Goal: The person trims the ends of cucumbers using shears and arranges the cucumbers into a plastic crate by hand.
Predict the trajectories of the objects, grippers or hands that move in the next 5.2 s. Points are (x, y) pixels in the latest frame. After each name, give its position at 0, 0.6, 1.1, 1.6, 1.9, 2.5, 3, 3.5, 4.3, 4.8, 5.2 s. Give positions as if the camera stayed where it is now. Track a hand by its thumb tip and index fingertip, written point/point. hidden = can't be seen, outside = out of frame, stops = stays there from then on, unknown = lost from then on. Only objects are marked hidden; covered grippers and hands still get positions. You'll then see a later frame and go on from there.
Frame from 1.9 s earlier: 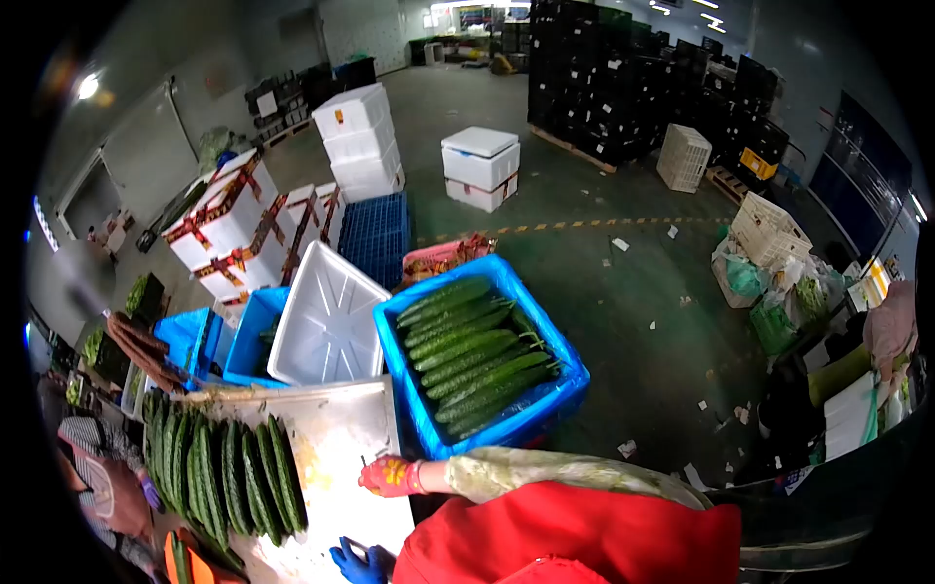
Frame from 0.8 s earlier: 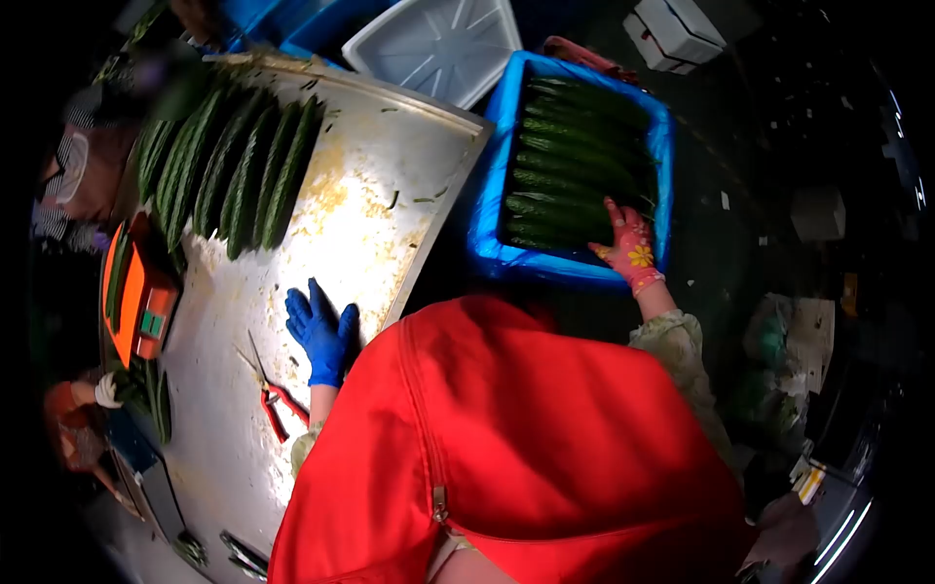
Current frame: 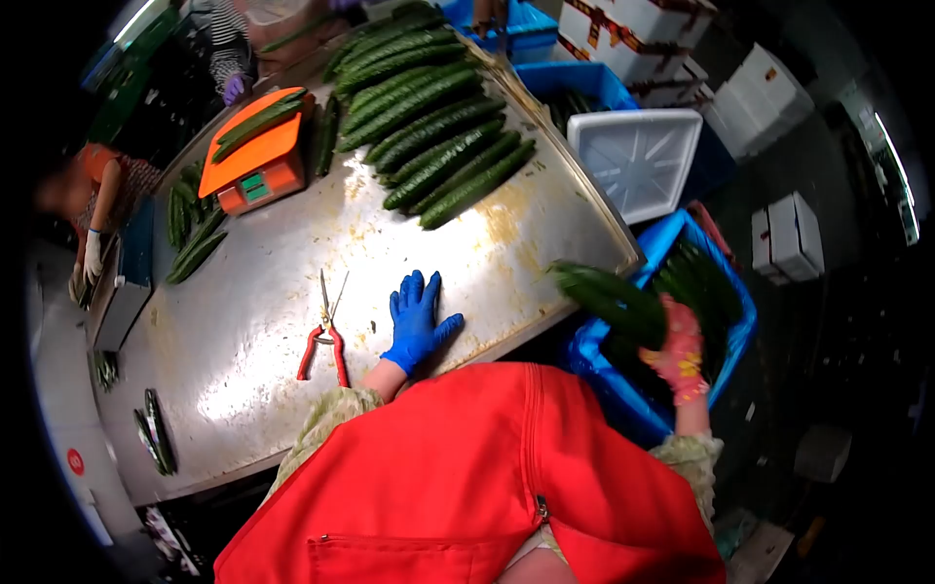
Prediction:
curved green cucumber: (608, 292) (487, 203) (502, 202) (501, 202) (489, 167) (493, 264) (507, 252) (497, 210) (489, 219) stops
dark green cucumber: (608, 310) (500, 229) (500, 229) (500, 229) (500, 229) (500, 229) (499, 229) (485, 192) (471, 204) stops
bunch of three cucumbers: hidden hidden hidden hidden hidden hidden (689, 335) (689, 335) (692, 322) (692, 307) (519, 259)
left hand: (458, 318)/(433, 275) (460, 274)/(447, 228) (472, 249)/(475, 214) (479, 220)/(469, 206) (468, 189)/(456, 178) (482, 264)/(498, 271) (503, 269)/(499, 235) (486, 236)/(481, 199) (546, 295)/(543, 268) (548, 301)/(539, 268) (530, 268)/(519, 222)
right hand: (644, 346)/(666, 298) (557, 236)/(560, 201) (693, 383)/(706, 377) (672, 384)/(679, 377) (672, 383)/(678, 378) (674, 384)/(679, 378) (674, 383)/(679, 378) (676, 387)/(689, 376) (677, 361)/(701, 325) (713, 360)/(723, 298) (557, 264)/(530, 220)

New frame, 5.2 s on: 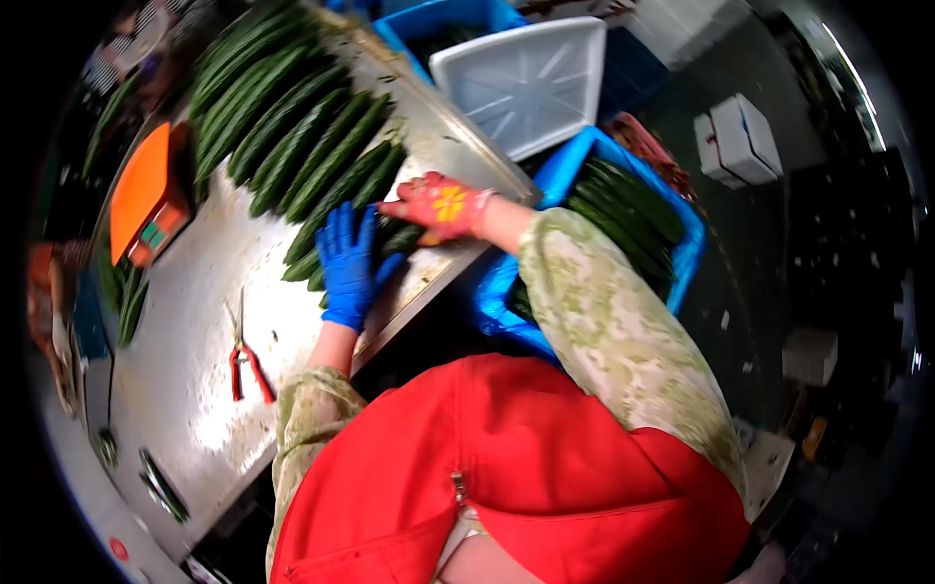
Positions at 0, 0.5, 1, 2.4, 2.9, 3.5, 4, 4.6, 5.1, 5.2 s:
bunch of three cucumbers: (383, 248) (387, 226) (387, 228) (390, 249) stops
bunch of three cucumbers: hidden (612, 214) (612, 214) (612, 214) (618, 220) (565, 143) (344, 205) (357, 196) (350, 200) (350, 200)
left hand: (399, 253)/(373, 208) (390, 242)/(363, 201) (390, 243)/(363, 201) (400, 276)/(387, 206) (420, 287)/(400, 225) (267, 285)/(214, 261) (308, 254)/(271, 209) (332, 261)/(328, 217) (348, 273)/(329, 229) (352, 277)/(332, 234)
right hand: (428, 241)/(387, 202) (600, 180)/(614, 161) (641, 161)/(654, 140) (660, 278)/(670, 237) (670, 262)/(660, 211) (686, 177)/(628, 95) (397, 179)/(341, 148) (688, 292)/(701, 280) (648, 313)/(658, 280) (652, 312)/(654, 283)

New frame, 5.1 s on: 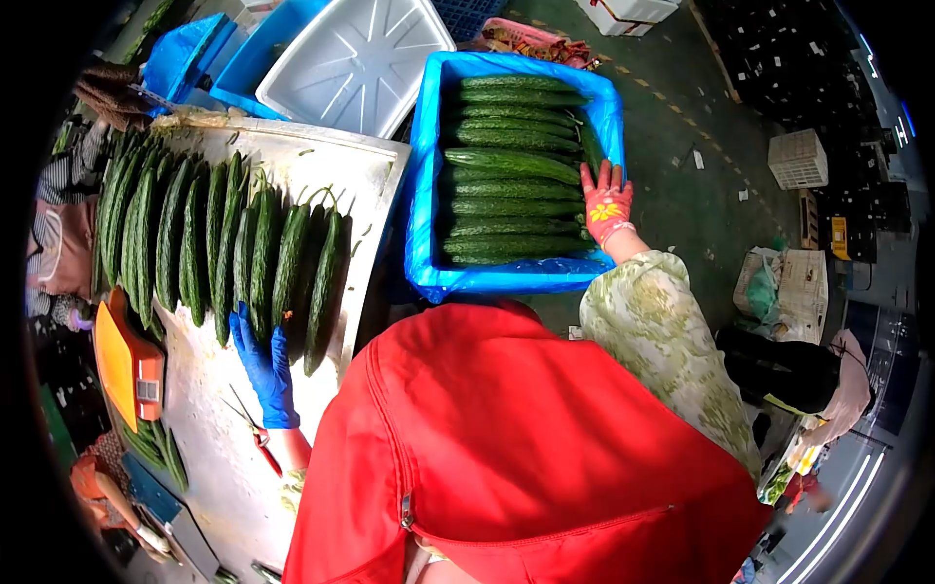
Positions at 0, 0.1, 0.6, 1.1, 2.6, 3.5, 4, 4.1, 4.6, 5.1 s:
pair of short cucumbers: (592, 153) (591, 153) (594, 141) (538, 165) (219, 258) hidden hidden hidden hidden hidden
pair of long cucumbers: (514, 237) (514, 237) (514, 237) (514, 237) (514, 237) (514, 228) (276, 265) (241, 286) (245, 267) (243, 285)
left hand: (278, 329)/(243, 304) (282, 332)/(247, 307) (288, 322)/(256, 295) (280, 320)/(239, 292) (243, 303)/(215, 283) (272, 319)/(250, 298) (222, 379)/(171, 367) (242, 342)/(185, 319) (257, 301)/(206, 275) (256, 299)/(208, 275)
right hand: (596, 197)/(588, 159) (600, 193)/(587, 164) (621, 171)/(608, 149) (685, 147)/(638, 101) (589, 246)/(597, 201) (599, 221)/(586, 203) (322, 180)/(287, 184) (278, 212)/(242, 220) (565, 168)/(553, 111) (556, 216)/(557, 158)

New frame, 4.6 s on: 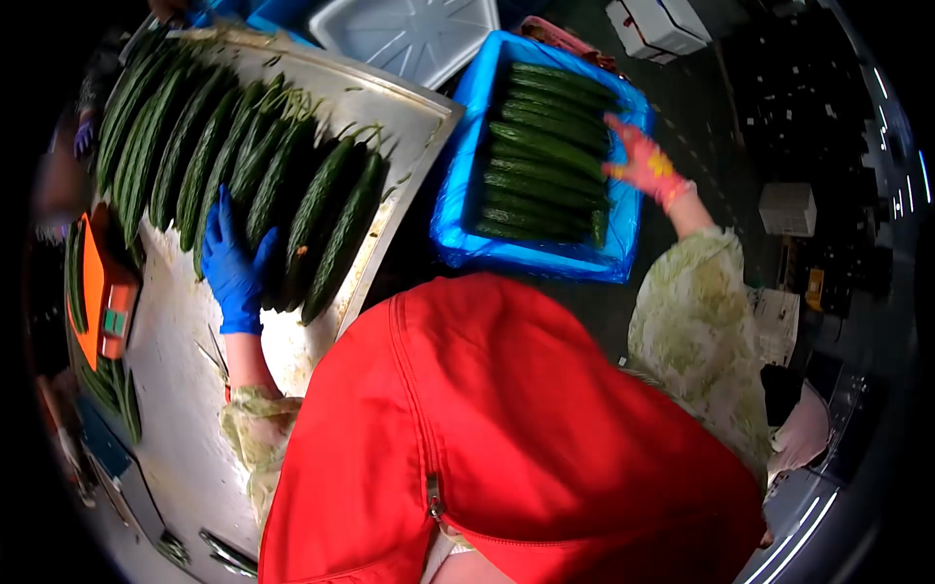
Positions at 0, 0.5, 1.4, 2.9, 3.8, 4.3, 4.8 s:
pair of long cucumbers: (263, 193) (257, 211) (257, 211) (257, 211) (257, 211) (257, 211) hidden
curved light green cucumber: (548, 147) (542, 143) (315, 155) hidden hidden hidden hidden
bunch of three long cucumbers: hidden (546, 187) (546, 187) (546, 187) (544, 190) (592, 162) (204, 203)
left hand: (271, 229)/(223, 188) (272, 227)/(226, 187) (373, 206)/(367, 159) (210, 212)/(198, 192) (322, 223)/(313, 202) (195, 303)/(181, 293) (150, 330)/(141, 312)
right hand: (604, 164)/(605, 111) (579, 209)/(593, 155) (392, 228)/(382, 183) (579, 214)/(581, 167) (584, 221)/(578, 166) (695, 180)/(655, 130) (265, 109)/(176, 134)

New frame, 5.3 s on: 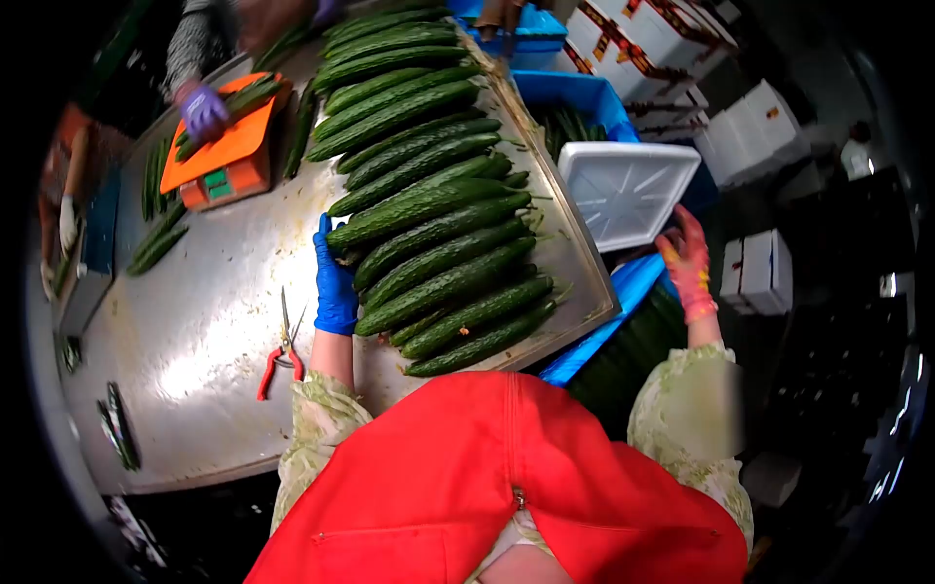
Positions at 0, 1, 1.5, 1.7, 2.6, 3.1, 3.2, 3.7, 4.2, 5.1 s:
pair of green cucumbers: hidden (649, 344) (647, 342) (648, 343) (722, 330) (402, 152) (395, 149) (442, 138) (444, 158) hidden
left hand: (315, 234)/(329, 215) (290, 271)/(306, 254) (300, 289)/(315, 268) (307, 287)/(322, 268) (262, 301)/(276, 280) (267, 202)/(265, 179) (315, 182)/(304, 154) (409, 157)/(411, 129) (409, 171)/(412, 135) (493, 360)/(490, 326)
right hand: (655, 242)/(673, 208) (655, 389)/(677, 355) (649, 390)/(674, 356) (653, 391)/(675, 354) (783, 362)/(758, 302) (498, 152)/(446, 105) (489, 153)/(451, 108) (647, 282)/(659, 251) (658, 410)/(675, 394) (684, 364)/(707, 332)

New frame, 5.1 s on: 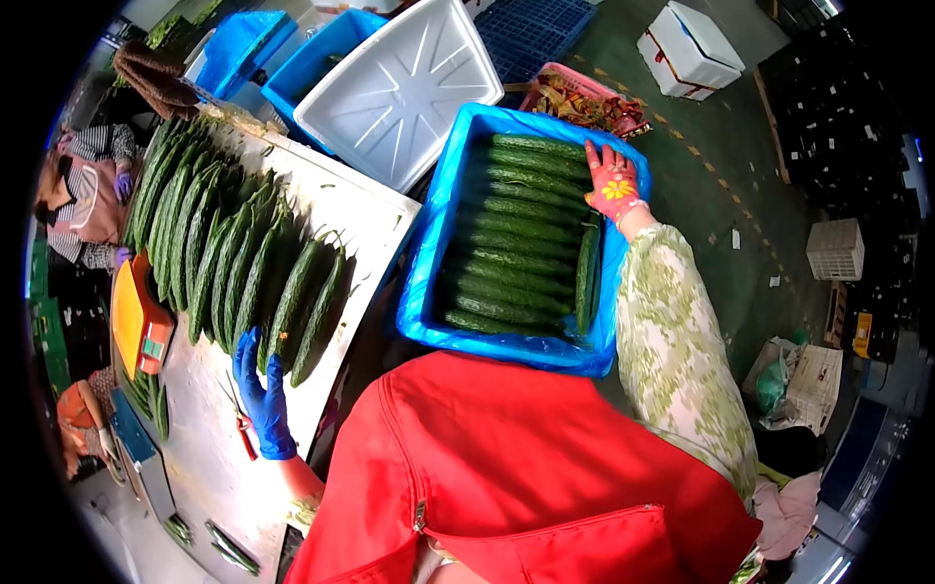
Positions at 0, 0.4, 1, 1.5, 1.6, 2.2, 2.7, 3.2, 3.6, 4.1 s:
bunch of dark cucumbers: (541, 155) (537, 155) (535, 163) (558, 178) (555, 173) (218, 291) (221, 268) (227, 262) stops
left hand: (273, 358)/(255, 334) (296, 345)/(280, 316) (334, 324)/(323, 292) (287, 340)/(269, 309) (251, 349)/(232, 324) (207, 345)/(170, 319) (192, 305)/(178, 289) (192, 292)/(177, 274) (193, 311)/(178, 293) (242, 342)/(228, 319)
right hand: (590, 198)/(589, 144) (589, 199)/(586, 146) (579, 211)/(581, 158) (644, 183)/(616, 141) (652, 169)/(613, 124) (248, 235)/(197, 237) (393, 192)/(380, 149) (534, 235)/(544, 207) (591, 227)/(605, 199) (585, 188)/(610, 168)

